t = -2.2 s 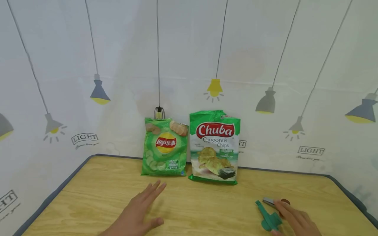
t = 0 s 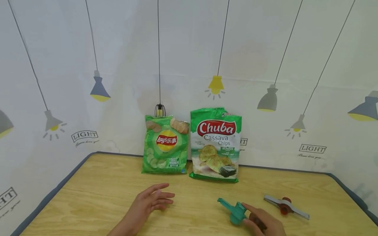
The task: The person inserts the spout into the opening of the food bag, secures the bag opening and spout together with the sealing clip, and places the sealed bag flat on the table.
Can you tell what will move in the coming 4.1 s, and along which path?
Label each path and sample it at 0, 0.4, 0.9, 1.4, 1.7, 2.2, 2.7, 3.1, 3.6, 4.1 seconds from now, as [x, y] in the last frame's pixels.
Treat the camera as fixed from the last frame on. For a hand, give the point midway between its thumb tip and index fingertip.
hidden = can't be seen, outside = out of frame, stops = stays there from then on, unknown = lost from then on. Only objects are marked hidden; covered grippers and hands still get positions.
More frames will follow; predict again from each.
teal sealing clip: [236, 212] [223, 211] [204, 208] [204, 209] [204, 211] [201, 206] [201, 206] [200, 207] [198, 209] [197, 210]
teal capped spout: [238, 214] [224, 213] [206, 209] [204, 209] [204, 210] [201, 205] [201, 205] [201, 205] [199, 208] [198, 209]
left hand: [167, 183] [180, 185] [189, 194] [189, 198] [188, 200] [186, 196] [185, 195] stops
right hand: [241, 206] [227, 205] [211, 202] [210, 201] [211, 201] [210, 204] [211, 204] [211, 206] [209, 210] [209, 211]

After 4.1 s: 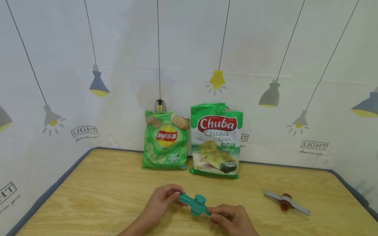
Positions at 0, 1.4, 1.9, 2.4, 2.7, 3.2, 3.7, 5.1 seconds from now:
teal capped spout: [198, 205] [197, 215] [197, 214] [200, 208] [200, 206] [197, 208] [196, 208] [187, 199]
left hand: [184, 189] [184, 188] [186, 189] [184, 183] [197, 196] [200, 201] [200, 202] [191, 190]

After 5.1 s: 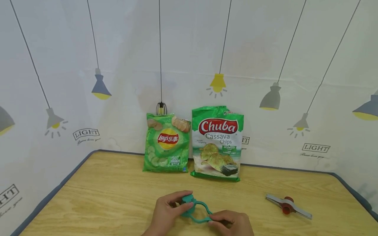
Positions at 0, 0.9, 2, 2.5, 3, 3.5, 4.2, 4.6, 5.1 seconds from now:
teal sealing clip: [200, 212] [234, 203] [236, 203] [236, 203] stops
teal capped spout: [188, 201] [187, 204] [188, 215] [188, 216] [188, 215] [188, 215] [187, 215] [188, 220] [192, 213]
left hand: [192, 193] [190, 193] [193, 202] [192, 198] [169, 170] [151, 154] [158, 155] [159, 158] [160, 159]
right hand: [208, 214] [242, 208] [246, 202] [245, 201] [222, 205] [199, 199] [185, 202] [186, 208] [188, 206]

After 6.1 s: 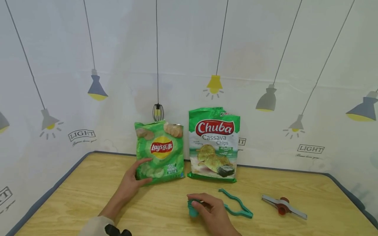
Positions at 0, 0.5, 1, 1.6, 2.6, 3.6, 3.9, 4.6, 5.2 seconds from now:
teal capped spout: [193, 207] [197, 200] [209, 184] [222, 169] [214, 159] [212, 162] [211, 163] [212, 165] [214, 166]
green Lay's chip bag: [160, 152] [162, 161] [166, 166] [172, 174] [184, 189] stops
left hand: [154, 165] [154, 174] [156, 180] [160, 186] [170, 197] [165, 173] [179, 150] [205, 161] [205, 164]
right hand: [191, 193] [195, 187] [207, 175] [221, 160] [213, 151] [211, 156] [211, 158] [212, 160] [213, 162]

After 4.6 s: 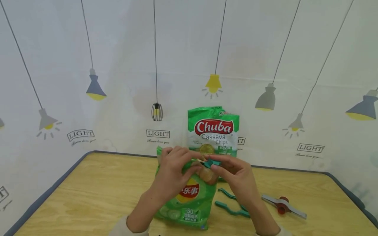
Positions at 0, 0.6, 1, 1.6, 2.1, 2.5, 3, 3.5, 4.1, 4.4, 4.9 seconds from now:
right hand: [211, 159] [212, 161] [211, 163] [216, 158] [224, 153] [228, 162] [234, 182] [241, 198] [239, 206] [239, 208] [241, 210]

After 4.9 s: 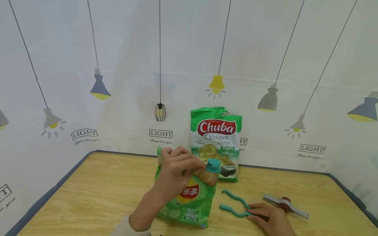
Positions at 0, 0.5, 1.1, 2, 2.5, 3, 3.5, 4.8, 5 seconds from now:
teal sealing clip: [238, 206] [238, 206] [239, 198] [237, 185] [225, 179] [216, 176] stops
right hand: [244, 209] [245, 208] [247, 200] [248, 187] [237, 181] [228, 177] [224, 175] stops

